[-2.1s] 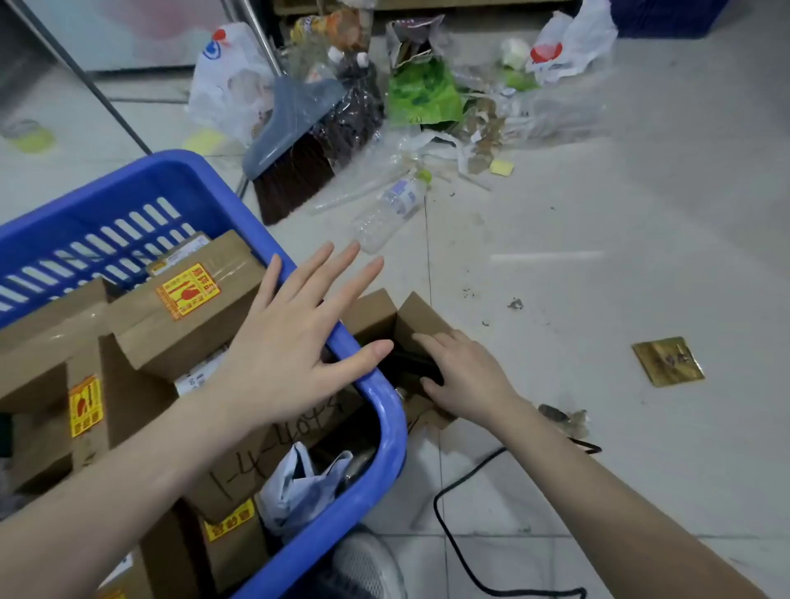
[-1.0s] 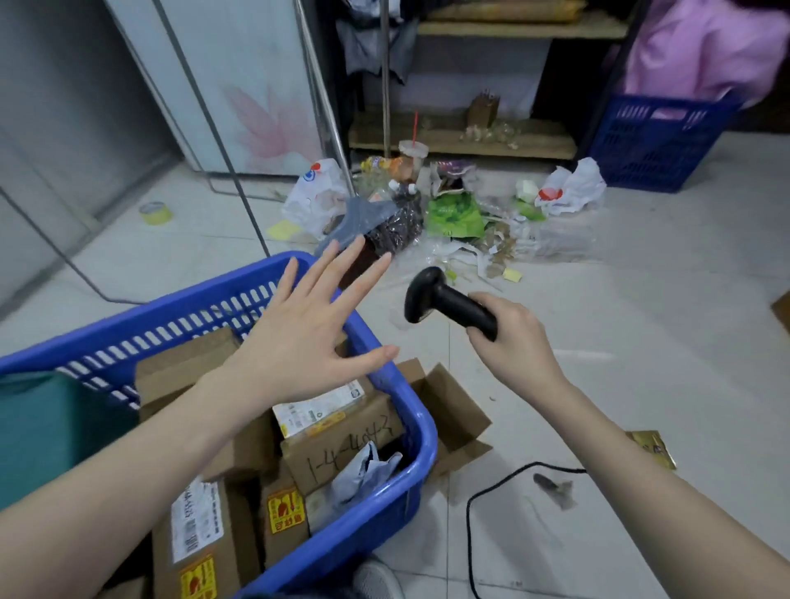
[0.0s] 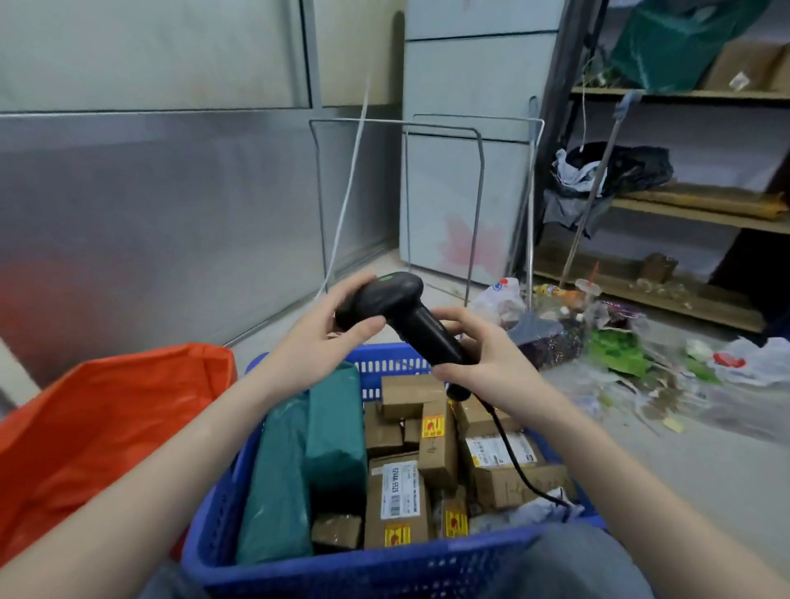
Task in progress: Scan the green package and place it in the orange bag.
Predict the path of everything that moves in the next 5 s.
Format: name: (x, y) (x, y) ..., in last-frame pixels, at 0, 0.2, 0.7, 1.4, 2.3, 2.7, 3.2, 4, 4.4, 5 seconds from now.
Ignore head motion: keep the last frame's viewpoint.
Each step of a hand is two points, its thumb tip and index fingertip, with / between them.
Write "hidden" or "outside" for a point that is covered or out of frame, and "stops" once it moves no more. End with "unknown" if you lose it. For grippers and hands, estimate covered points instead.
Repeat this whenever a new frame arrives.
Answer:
black barcode scanner: (413, 321) (400, 366) (402, 402) (384, 418) (403, 358) (430, 371) (454, 388) (456, 392) (443, 394) (448, 390)
boxy green plastic package: (336, 426) (336, 426) (336, 426) (337, 417) (319, 385) (336, 365) (363, 376) (361, 380) (359, 379) (354, 374)
left hand: (386, 321)/(384, 277) (382, 363)/(374, 311) (347, 405)/(309, 371) (372, 421)/(318, 390) (337, 376)/(277, 342) (319, 374)/(266, 338) (348, 385)/(298, 346) (345, 391)/(294, 353) (345, 391)/(295, 352) (345, 388)/(290, 346)
right hand: (432, 368)/(419, 315) (380, 381)/(377, 359) (386, 410)/(388, 407) (371, 414)/(373, 410) (384, 359)/(386, 358) (408, 366)/(412, 374) (431, 377)/(435, 388) (432, 384)/(436, 397) (420, 385)/(424, 398) (425, 384)/(427, 392)

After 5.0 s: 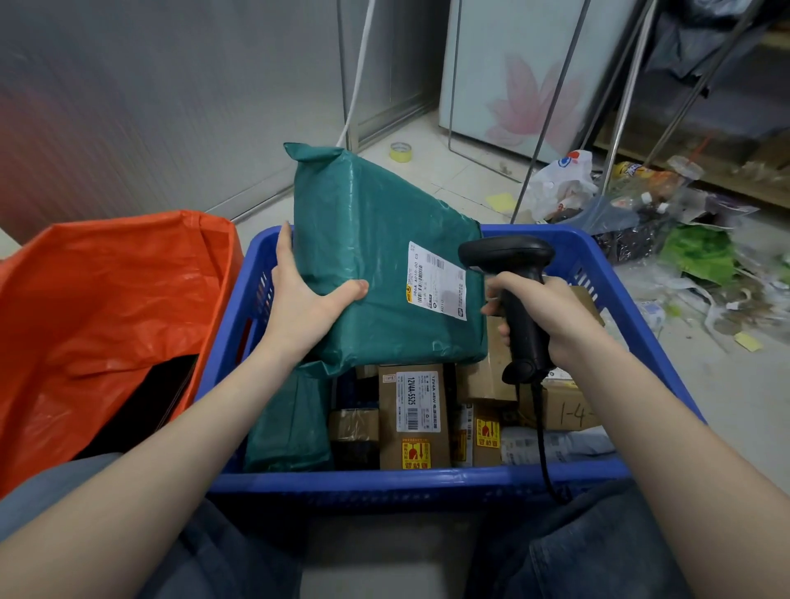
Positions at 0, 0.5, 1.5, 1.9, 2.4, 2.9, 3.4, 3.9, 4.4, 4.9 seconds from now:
black barcode scanner: (518, 294) (454, 241) (175, 295) (167, 307) (141, 348) (159, 367) (148, 340) (220, 241) (402, 265) (406, 312)
boxy green plastic package: (383, 262) (201, 201) outside outside (32, 409) (70, 433) (149, 348) stops
large green plastic package: (291, 422) (291, 422) (291, 422) (291, 422) (291, 422) (291, 422) (291, 422) (291, 422) (291, 422) (300, 375)
left hand: (370, 282)/(293, 216) (241, 236)/(118, 150) (14, 349)/outside (93, 361)/(2, 374) (119, 416)/(59, 435) (106, 435)/(113, 459) (88, 356)/(54, 353) (158, 242)/(133, 218) (315, 280)/(273, 254) (339, 356)/(274, 316)
right hand: (484, 282)/(485, 294) (410, 230)/(414, 244) (136, 293)/(151, 309) (133, 309)/(136, 315) (102, 352)/(120, 359) (127, 373)/(142, 382) (113, 344)/(127, 355) (178, 231)/(188, 248) (368, 249)/(376, 264) (379, 301)/(385, 307)

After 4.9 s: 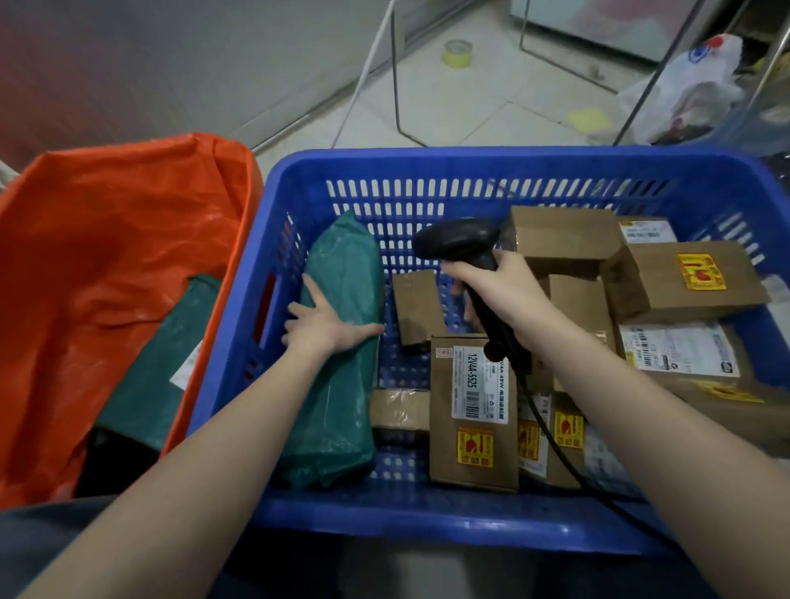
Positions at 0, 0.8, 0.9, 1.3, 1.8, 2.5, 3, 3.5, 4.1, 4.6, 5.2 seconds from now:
black barcode scanner: (479, 278) (633, 161) (672, 162) (677, 226) (646, 213) (652, 213) (522, 157) (69, 152) (133, 263) (178, 266) (183, 271)
large green plastic package: (336, 352) (306, 241) (325, 229) (414, 209) (410, 180) (401, 177) (87, 39) outside outside (123, 356) (148, 370)
left hand: (384, 327)/(302, 273) (361, 181)/(200, 58) (365, 164)/(191, 34) (402, 166)/(265, 52) (380, 129)/(254, 54) (384, 127)/(251, 48) (149, 35)/outside outside outside (116, 287)/(101, 274) (134, 333)/(100, 311)
right hand: (442, 262)/(449, 270) (563, 124)/(569, 145) (598, 122)/(601, 151) (615, 185)/(605, 218) (577, 187)/(582, 217) (584, 188)/(584, 206) (444, 130)/(463, 142) outside/(31, 170) (82, 251)/(103, 271) (134, 256)/(150, 275) (138, 261)/(158, 280)

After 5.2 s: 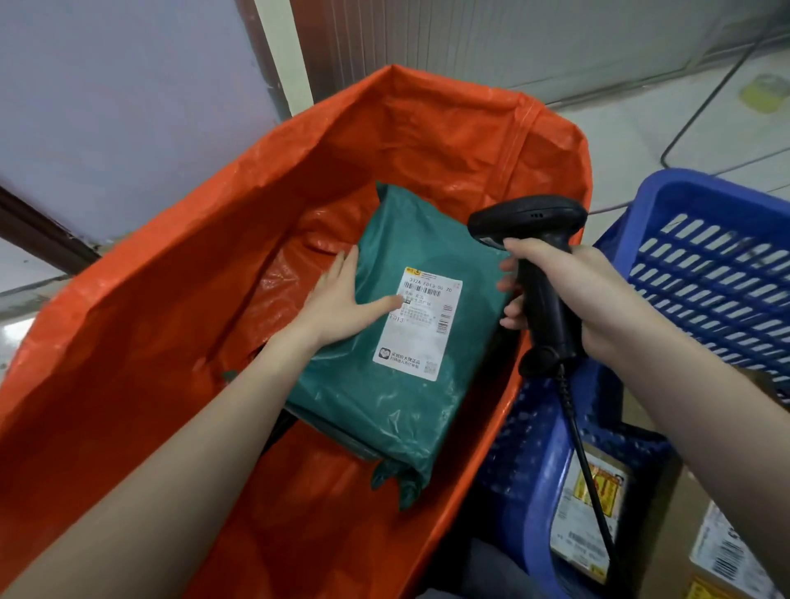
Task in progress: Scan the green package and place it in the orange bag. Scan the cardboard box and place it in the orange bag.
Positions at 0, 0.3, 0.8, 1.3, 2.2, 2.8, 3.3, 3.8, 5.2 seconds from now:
black barcode scanner: (541, 272) (537, 274) (764, 263) hidden hidden outside hidden hidden hidden
large green plastic package: (401, 340) (408, 342) (427, 325) stops
left hand: (411, 297)/(355, 246) (415, 285)/(366, 235) (574, 231)/(497, 127) outside outside outside outside unknown
right hand: (497, 238)/(494, 264) (495, 239)/(492, 266) (684, 218)/(673, 255) unknown

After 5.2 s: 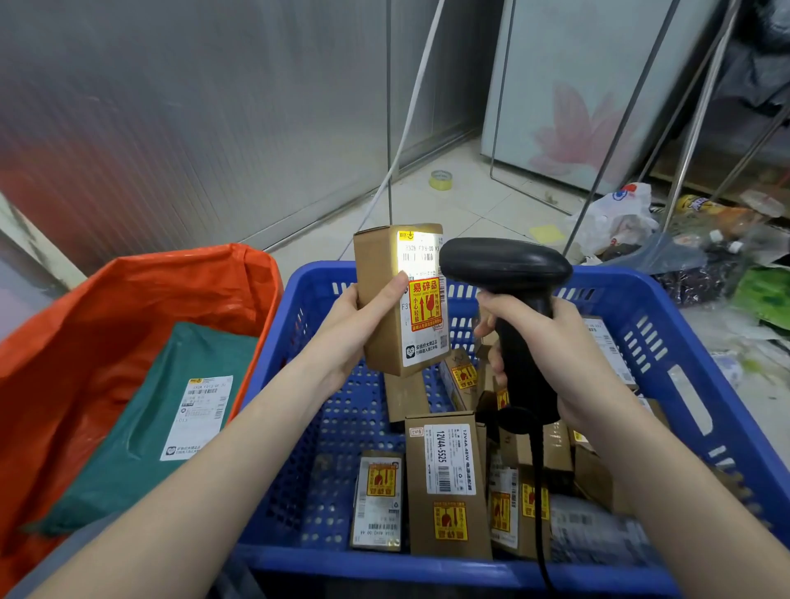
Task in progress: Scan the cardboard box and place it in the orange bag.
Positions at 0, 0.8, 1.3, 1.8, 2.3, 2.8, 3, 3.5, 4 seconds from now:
black barcode scanner: (518, 315) (525, 320) (447, 307) (275, 342) (303, 355) (443, 292) (600, 287) (664, 356) (611, 374)
cardboard box with fragile stickers: (402, 299) (384, 290) (287, 251) (156, 383) (214, 396) (223, 394) stops
left hand: (409, 279)/(391, 278) (386, 258)/(388, 270) (287, 221)/(277, 233) (156, 339)/(156, 357) (190, 365)/(222, 396) (279, 258)/(278, 253) (399, 270)/(377, 250) (510, 335)/(471, 317) (496, 326)/(464, 321)
right hand: (475, 294)/(476, 324) (481, 295)/(481, 318) (411, 282)/(413, 305) (242, 330)/(253, 349) (271, 345)/(284, 363) (406, 277)/(418, 302) (554, 268)/(560, 298) (632, 339)/(636, 363) (590, 356)/(590, 378)

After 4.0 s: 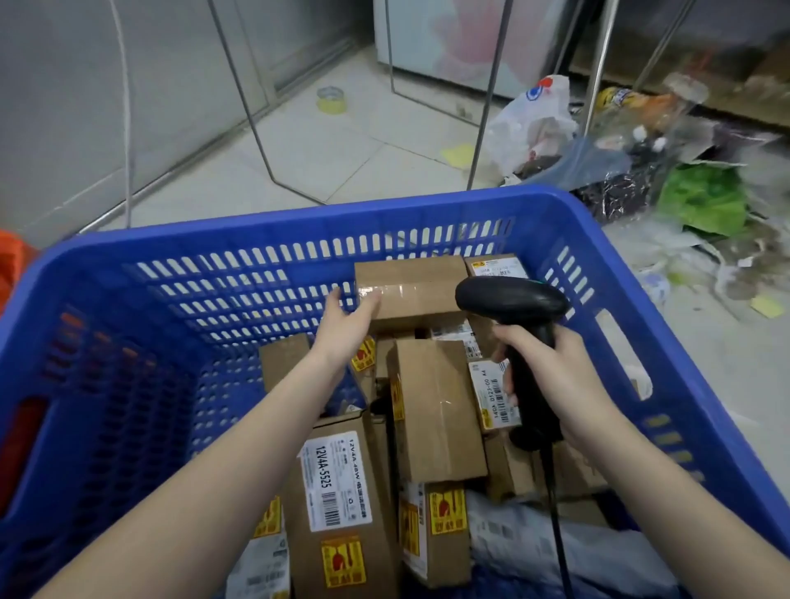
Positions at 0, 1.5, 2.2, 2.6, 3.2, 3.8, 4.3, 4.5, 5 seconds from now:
black barcode scanner: (525, 346) (162, 214) (132, 246) (174, 243) (121, 295) (114, 287) (153, 272) (89, 289) outside
cardboard box with white label: (412, 291) outside (18, 250) outside outside outside outside outside outside
left hand: (377, 293)/(341, 288) (64, 400)/outside outside/(47, 217) outside outside outside outside outside outside
right hand: (495, 324)/(497, 354) outside/(105, 144) outside/(71, 209) (35, 210)/(121, 241) outside/(81, 331) outside/(72, 325) outside/(81, 254) outside/(35, 261) outside

